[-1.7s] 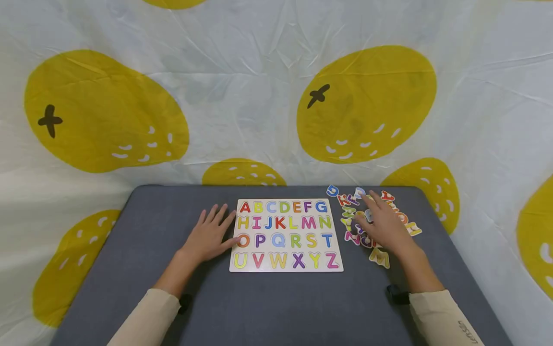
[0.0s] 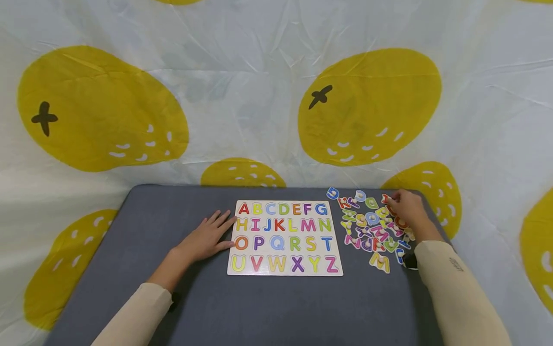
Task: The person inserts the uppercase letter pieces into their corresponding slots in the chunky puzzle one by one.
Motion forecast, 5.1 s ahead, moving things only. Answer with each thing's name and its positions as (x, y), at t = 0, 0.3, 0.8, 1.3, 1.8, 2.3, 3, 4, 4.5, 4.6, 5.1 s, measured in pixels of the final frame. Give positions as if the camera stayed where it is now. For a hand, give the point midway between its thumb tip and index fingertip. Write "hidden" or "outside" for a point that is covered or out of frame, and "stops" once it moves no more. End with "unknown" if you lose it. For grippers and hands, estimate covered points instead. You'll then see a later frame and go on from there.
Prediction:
red letter A piece: (386, 200) (386, 199) (385, 198) (369, 195) (340, 197) (305, 200) (259, 205) (243, 208) stops
right hand: (397, 203) (397, 203) (395, 199) (378, 195) (349, 197) (312, 200) (263, 203) (247, 208) (255, 205) (259, 204) (290, 200)

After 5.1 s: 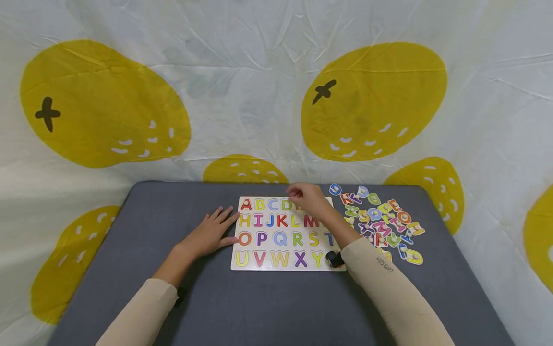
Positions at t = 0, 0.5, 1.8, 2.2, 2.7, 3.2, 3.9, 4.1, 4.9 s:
yellow letter B piece: (385, 208) hidden (385, 208) (383, 203) (361, 200) (326, 196) (277, 199) (266, 201) (260, 204)
right hand: (293, 196) (343, 195) (393, 209) (391, 204) (369, 200) (332, 196) (282, 199) (271, 202) (262, 204)

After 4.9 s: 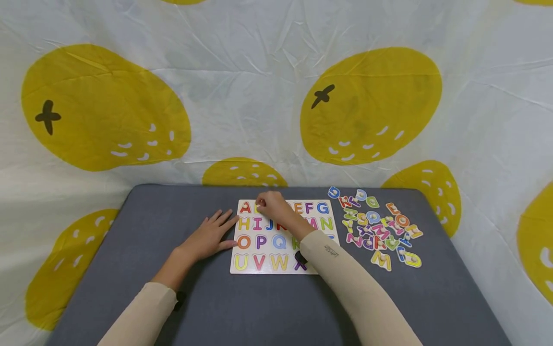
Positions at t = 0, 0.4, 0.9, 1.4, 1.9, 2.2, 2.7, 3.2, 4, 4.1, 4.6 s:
light blue letter C piece: (361, 194) (361, 194) (361, 194) (361, 194) (361, 193) (360, 193) (361, 192) (344, 199) (307, 206) (303, 205) (278, 208)
right hand: (261, 207) (271, 204) (309, 199) (350, 193) (365, 193) (366, 194) (367, 192) (353, 198) (314, 207) (308, 208) (284, 208)

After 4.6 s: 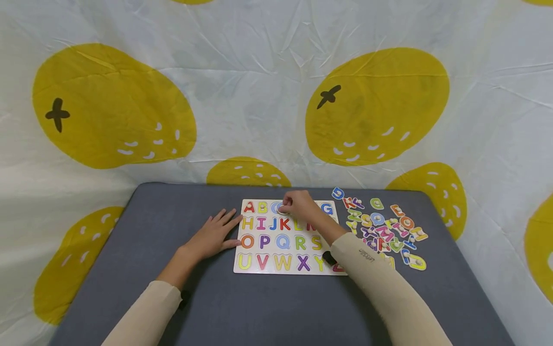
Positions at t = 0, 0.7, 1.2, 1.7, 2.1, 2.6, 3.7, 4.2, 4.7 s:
green letter D piece: (377, 204) (377, 204) (377, 204) (377, 204) (377, 204) hidden (375, 204) (369, 204) (348, 206)
right hand: (287, 209) (280, 209) (284, 208) (302, 206) (328, 205) (372, 200) (381, 204) (375, 204) (357, 208)

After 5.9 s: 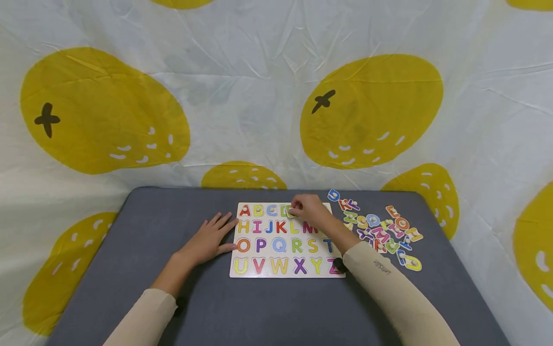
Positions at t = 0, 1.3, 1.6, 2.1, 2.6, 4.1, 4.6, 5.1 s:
orange letter E piece: (392, 211) (392, 211) (392, 211) (392, 211) hidden (370, 208) (336, 207) (310, 209)
right hand: (296, 212) (297, 209) (312, 208) (345, 210) (390, 205) (377, 209) (342, 208) (314, 209)

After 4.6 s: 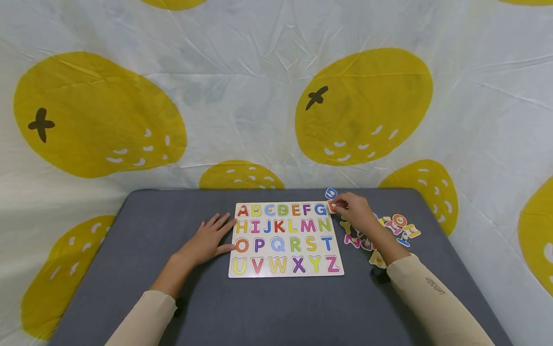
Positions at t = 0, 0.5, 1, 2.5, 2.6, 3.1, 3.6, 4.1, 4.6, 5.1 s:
orange letter E piece: (334, 206) (308, 208) (296, 208) stops
purple letter F piece: (350, 202) (350, 202) (350, 202) hidden hidden (351, 201) (351, 201) (348, 202) (331, 203) (312, 207)
right hand: (339, 207) (312, 208) (300, 208) (342, 203) (347, 203) (357, 202) (358, 202) (355, 202) (338, 204) (318, 207)

